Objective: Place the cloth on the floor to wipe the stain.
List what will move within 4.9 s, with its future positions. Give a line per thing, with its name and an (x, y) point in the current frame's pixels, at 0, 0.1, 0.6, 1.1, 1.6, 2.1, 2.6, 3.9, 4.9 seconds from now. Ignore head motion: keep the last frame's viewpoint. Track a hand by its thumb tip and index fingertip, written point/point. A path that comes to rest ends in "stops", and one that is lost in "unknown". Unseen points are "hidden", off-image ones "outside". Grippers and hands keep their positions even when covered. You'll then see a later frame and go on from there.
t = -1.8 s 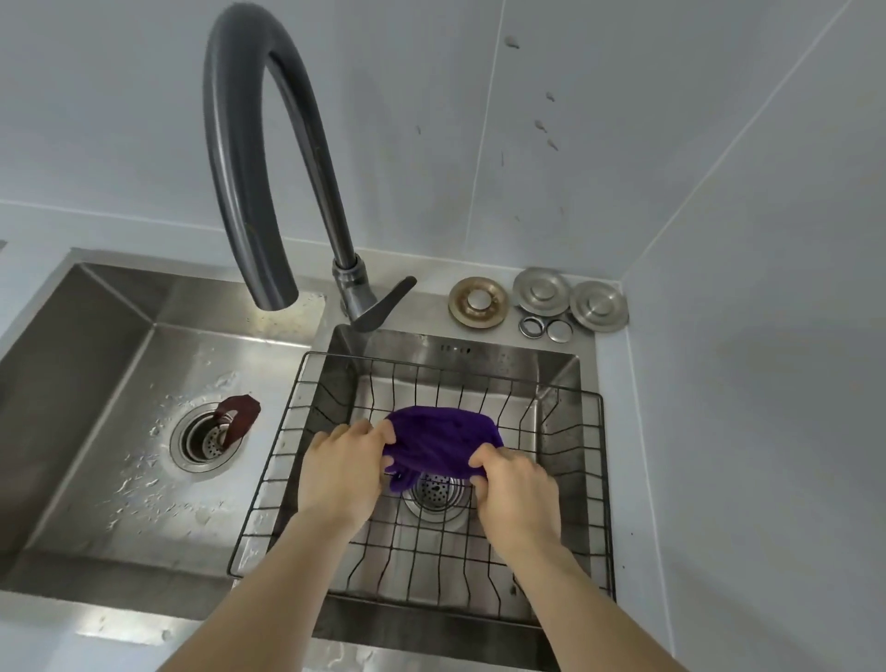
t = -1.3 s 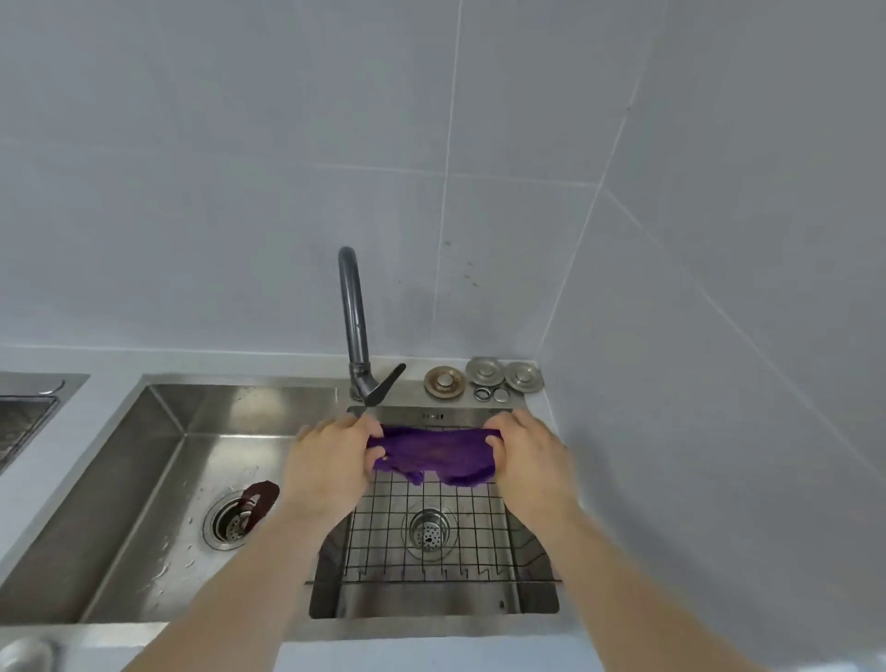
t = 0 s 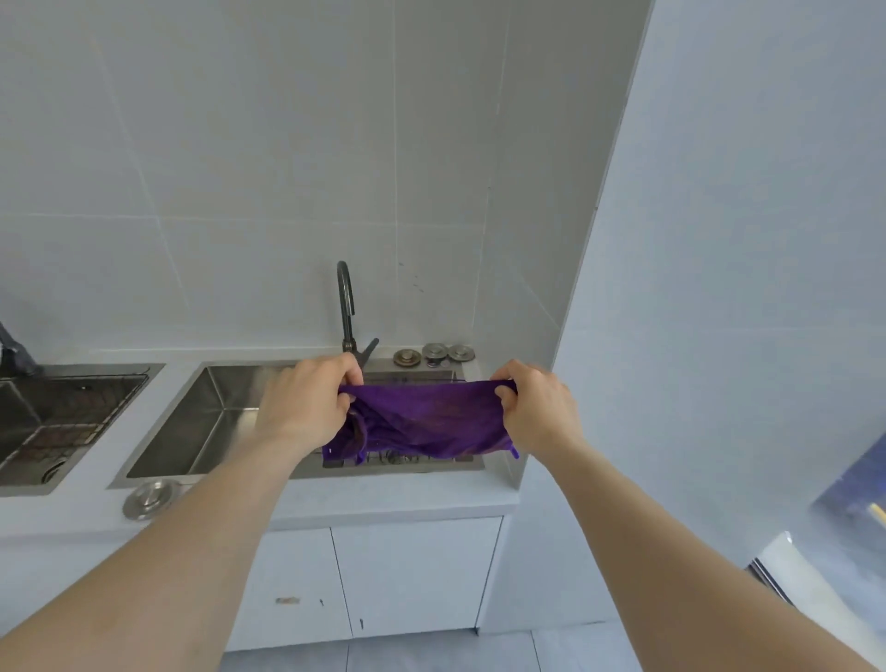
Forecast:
purple cloth: (422, 420) (432, 447) (440, 609) outside outside outside outside outside outside
left hand: (345, 390)/(358, 383) (354, 417)/(367, 410) (362, 590)/(377, 582) outside outside outside outside outside outside
right hand: (508, 385)/(495, 381) (518, 406)/(505, 404) (518, 578)/(504, 574) outside outside outside outside outside outside

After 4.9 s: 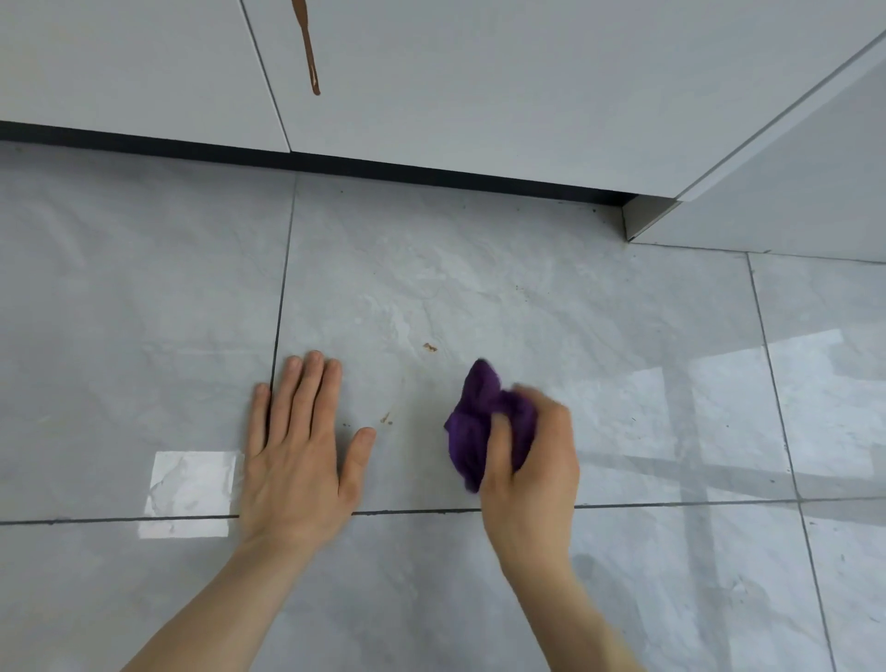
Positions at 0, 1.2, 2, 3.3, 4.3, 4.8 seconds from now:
purple cloth: (486, 425) (479, 445) (439, 485) (466, 540) (366, 604) (358, 529)
left hand: (361, 423)/(327, 364) (366, 426)/(327, 364) (369, 428)/(332, 354) (353, 434)/(323, 365) (280, 477)/(265, 415) (293, 476)/(267, 413)
right hand: (503, 415)/(505, 395) (412, 491)/(434, 419) (358, 513)/(387, 453) (422, 574)/(431, 516) (335, 660)/(326, 540) (326, 549)/(361, 472)

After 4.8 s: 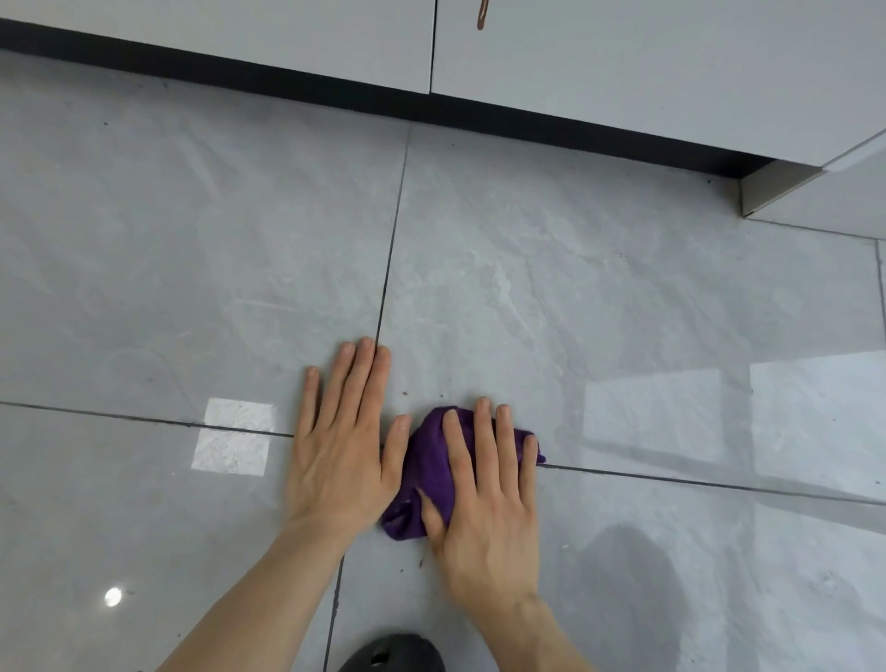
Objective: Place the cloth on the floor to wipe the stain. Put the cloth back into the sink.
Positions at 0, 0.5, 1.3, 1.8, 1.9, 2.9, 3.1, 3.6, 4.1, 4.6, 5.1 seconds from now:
purple cloth: (453, 468) (458, 353) (524, 459) (474, 522) (533, 481) (568, 447) (570, 453) (551, 486) (565, 564) hidden hidden
left hand: (395, 412)/(374, 352) (410, 415)/(373, 349) (403, 411)/(371, 348) (403, 414)/(370, 349) (404, 415)/(369, 348) (422, 413)/(380, 347) (537, 439)/(544, 366) (494, 525)/(537, 474) (536, 582)/(561, 534) unknown
right hand: (423, 482)/(457, 417) (438, 361)/(452, 306) (504, 481)/(519, 421) (453, 555)/(451, 479) (511, 499)/(523, 434) (541, 459)/(566, 400) (542, 477)/(600, 400) (563, 524)/(561, 462) (574, 589)/(575, 539) unknown

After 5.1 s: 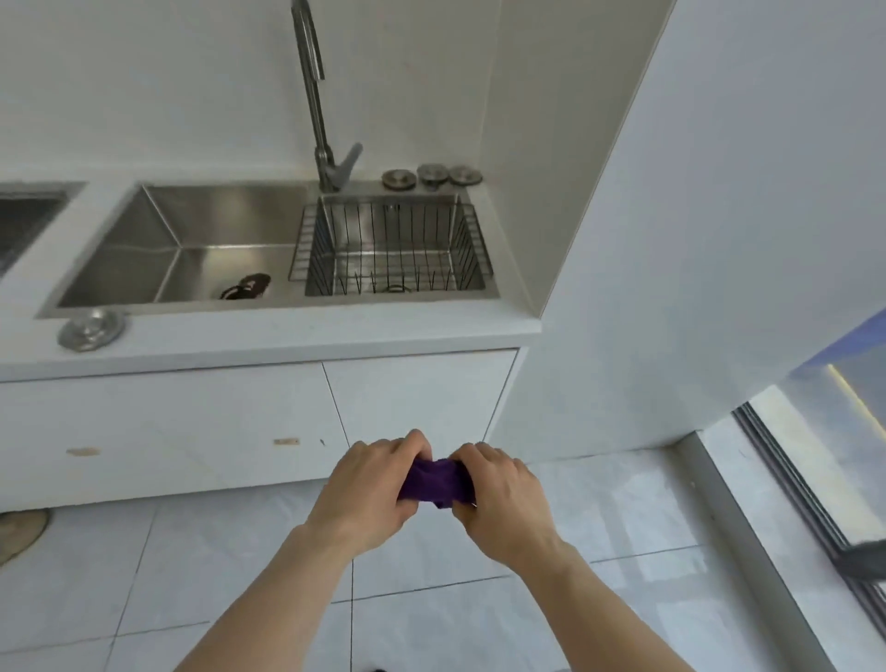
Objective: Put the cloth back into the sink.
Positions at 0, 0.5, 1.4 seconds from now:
purple cloth: (436, 482) (417, 248) (333, 83)
left hand: (406, 492)/(423, 460) (390, 275)/(402, 212) (310, 110)/(285, 33)
right hand: (449, 494)/(449, 466) (450, 274)/(446, 215) (365, 89)/(364, 58)

